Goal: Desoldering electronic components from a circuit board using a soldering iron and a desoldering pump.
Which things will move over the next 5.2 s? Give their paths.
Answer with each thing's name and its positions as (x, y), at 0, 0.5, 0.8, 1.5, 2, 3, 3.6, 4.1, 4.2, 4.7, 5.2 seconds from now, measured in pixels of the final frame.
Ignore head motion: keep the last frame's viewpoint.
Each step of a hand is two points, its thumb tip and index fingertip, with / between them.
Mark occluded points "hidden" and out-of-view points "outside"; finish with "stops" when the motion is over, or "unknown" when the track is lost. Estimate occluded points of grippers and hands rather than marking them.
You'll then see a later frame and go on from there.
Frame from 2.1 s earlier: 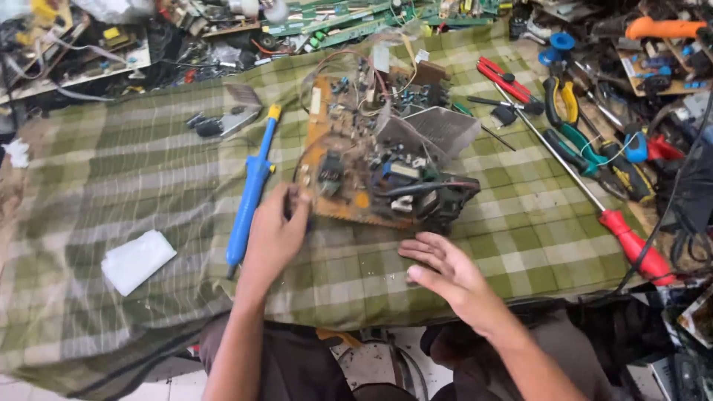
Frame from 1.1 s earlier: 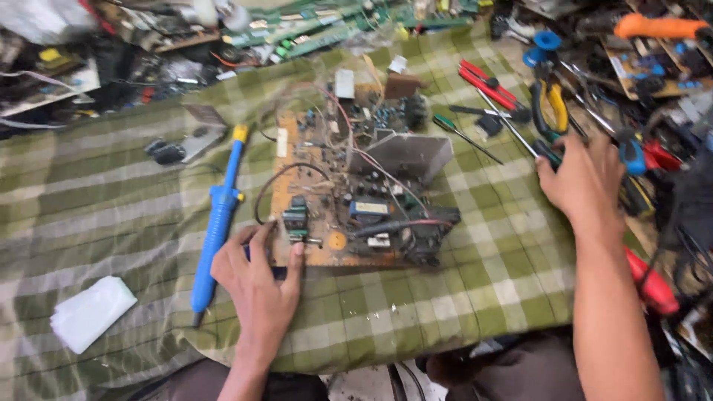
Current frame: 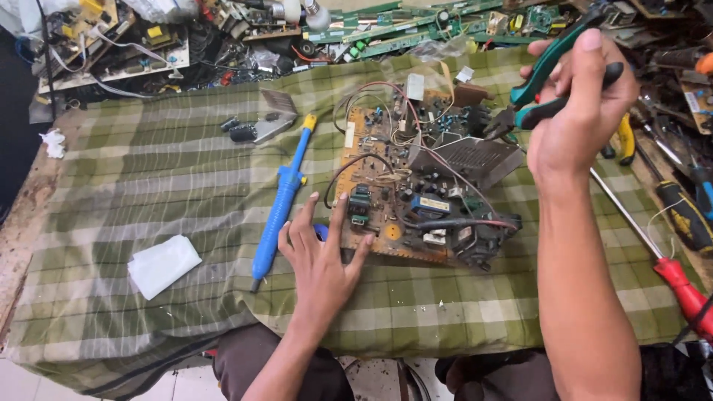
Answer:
green and black pliers: (538, 98) (512, 106) (512, 107) (510, 111) (511, 106) (527, 132) (494, 187) (532, 152) (526, 157) (619, 138) (600, 215)
left hand: (371, 238)/(346, 197) (387, 243)/(350, 195) (448, 243)/(433, 188) (428, 223)/(431, 201) (430, 225)/(432, 202) (418, 220)/(433, 200) (423, 215)/(434, 200) (414, 221)/(433, 202) (410, 224)/(431, 205) (430, 227)/(433, 205) (422, 224)/(433, 202)
right hand: (591, 42)/(564, 91) (537, 52)/(537, 86) (530, 67)/(548, 29) (524, 59)/(542, 49) (523, 55)/(542, 44) (540, 93)/(573, 79) (499, 175)/(535, 168) (557, 115)/(587, 103) (545, 140)/(576, 111) (581, 135)/(589, 113) (508, 252)/(530, 218)

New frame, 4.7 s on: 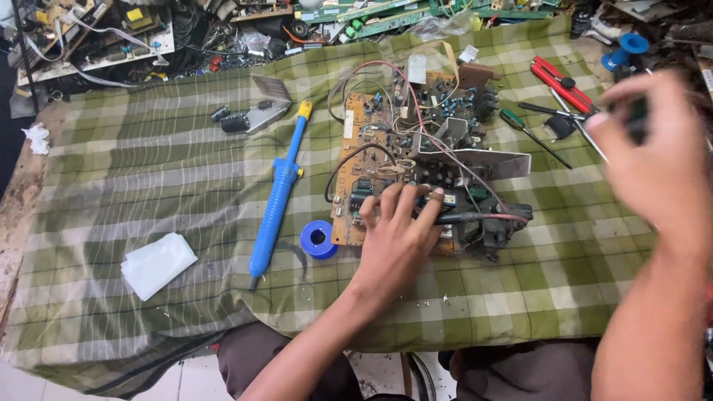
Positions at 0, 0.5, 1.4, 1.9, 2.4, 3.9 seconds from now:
large circuit board: (419, 167) (421, 168) (491, 157) (621, 67) (401, 182) (424, 190)
green and black pliers: (635, 120) (609, 201) stops
left hand: (433, 222)/(436, 199) (424, 218)/(436, 195) (514, 184)/(499, 160) (404, 252)/(392, 209) (257, 383)/(287, 237) (438, 299)/(375, 201)
right hand: (598, 120)/(608, 96) (517, 248)/(540, 210) (508, 220)/(480, 239) outside (515, 259)/(497, 258) (508, 187)/(494, 190)

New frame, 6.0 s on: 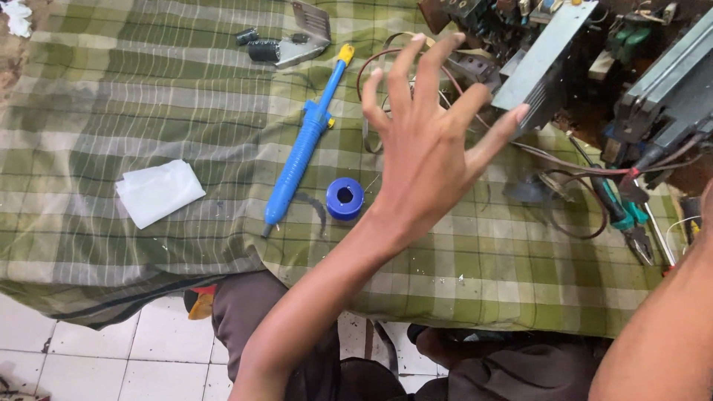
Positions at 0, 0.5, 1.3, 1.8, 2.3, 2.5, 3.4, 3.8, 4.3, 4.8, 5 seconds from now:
large circuit board: hidden hidden (526, 117) (536, 132) (513, 124) (519, 127) (577, 135) (581, 150) (554, 177) (508, 197) (515, 197)
left hand: (521, 114)/(488, 112) (486, 94)/(467, 52) (455, 189)/(422, 198) (472, 178)/(446, 171) (453, 169)/(436, 166) (453, 177)/(436, 167) (451, 223)/(423, 189) (475, 221)/(454, 180) (447, 118)/(424, 150) (436, 64)/(425, 89) (418, 61)/(413, 58)

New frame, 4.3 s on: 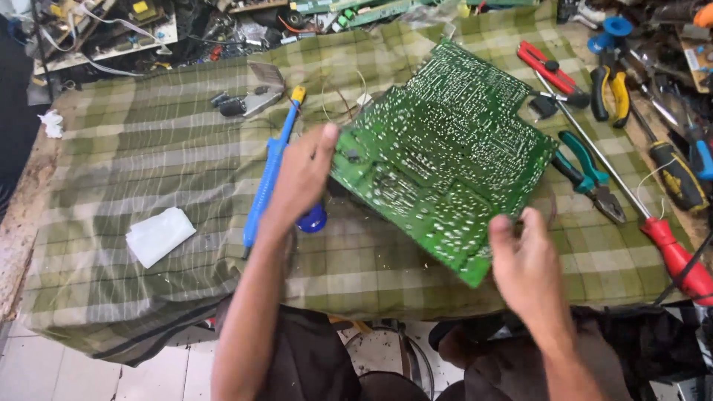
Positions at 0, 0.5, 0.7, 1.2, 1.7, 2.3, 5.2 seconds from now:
large circuit board: (446, 156) (421, 191) (420, 192) (421, 192) (420, 192) (400, 141) (408, 159)
blue solder spool: (312, 217) (312, 217) (312, 217) (308, 213) (261, 212) (227, 210) (341, 157)
orange soldering iron: (702, 16) hidden hidden hidden hidden hidden (524, 152)
left hand: (329, 128)/(336, 157) (328, 88)/(344, 108) (297, 90)/(315, 87) (323, 222)/(309, 186) (270, 200)/(253, 178) (223, 197)/(197, 180) (344, 178)/(329, 152)
right hand: (497, 225)/(500, 240) (416, 284)/(415, 289) (409, 295)/(410, 274) (413, 276)/(410, 294) (399, 263)/(381, 303) (324, 207)/(298, 215) (545, 178)/(550, 162)

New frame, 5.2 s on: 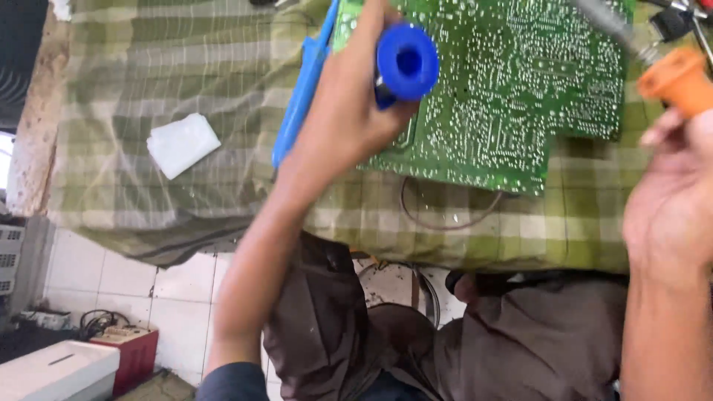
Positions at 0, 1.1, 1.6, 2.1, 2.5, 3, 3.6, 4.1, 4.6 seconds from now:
orange soldering iron: (672, 78) (588, 112) (588, 108) (582, 108) (591, 108) (584, 110) (581, 112) stops
right hand: (681, 121)/(697, 99) (626, 125)/(642, 117) (623, 119)/(649, 114) (617, 119)/(641, 115) (626, 121)/(651, 117) (617, 124)/(642, 120) (617, 124)/(641, 123) (610, 129)/(637, 126) (607, 128)/(634, 126)

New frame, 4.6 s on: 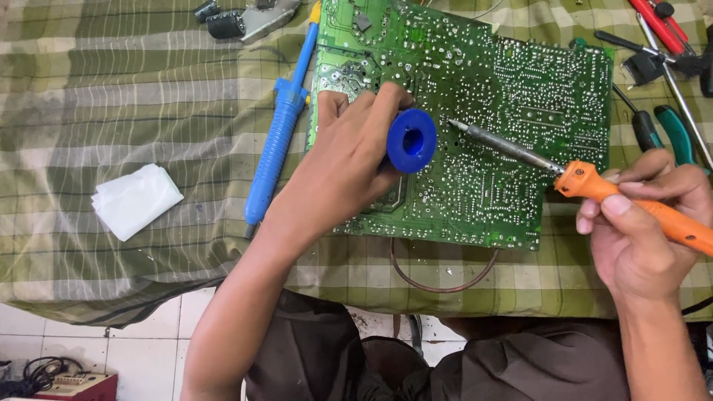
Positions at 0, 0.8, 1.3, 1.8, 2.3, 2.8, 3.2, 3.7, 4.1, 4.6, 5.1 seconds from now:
blue solder spool: (411, 140) (416, 139) (419, 139) (414, 131) (417, 127) (416, 126) (420, 128) (419, 126) (420, 117) stops
orange soldering iron: (578, 180) (575, 186) (559, 204) stops
left hand: (409, 152)/(407, 125) (407, 153)/(409, 126) (410, 152)/(412, 124) (414, 150)/(408, 117) (424, 147)/(414, 107) (418, 141)/(412, 113) (421, 145)/(416, 114) (419, 143)/(415, 112) (424, 139)/(417, 105) stops
right hand: (610, 199)/(637, 198) (606, 206)/(628, 205) (575, 226)/(600, 234) (575, 224)/(604, 228) (572, 227)/(599, 232) (577, 228)/(605, 233) (574, 230)/(602, 233) (577, 227)/(605, 232) (574, 226)/(601, 229) (579, 224)/(595, 230) (577, 224)/(605, 229)

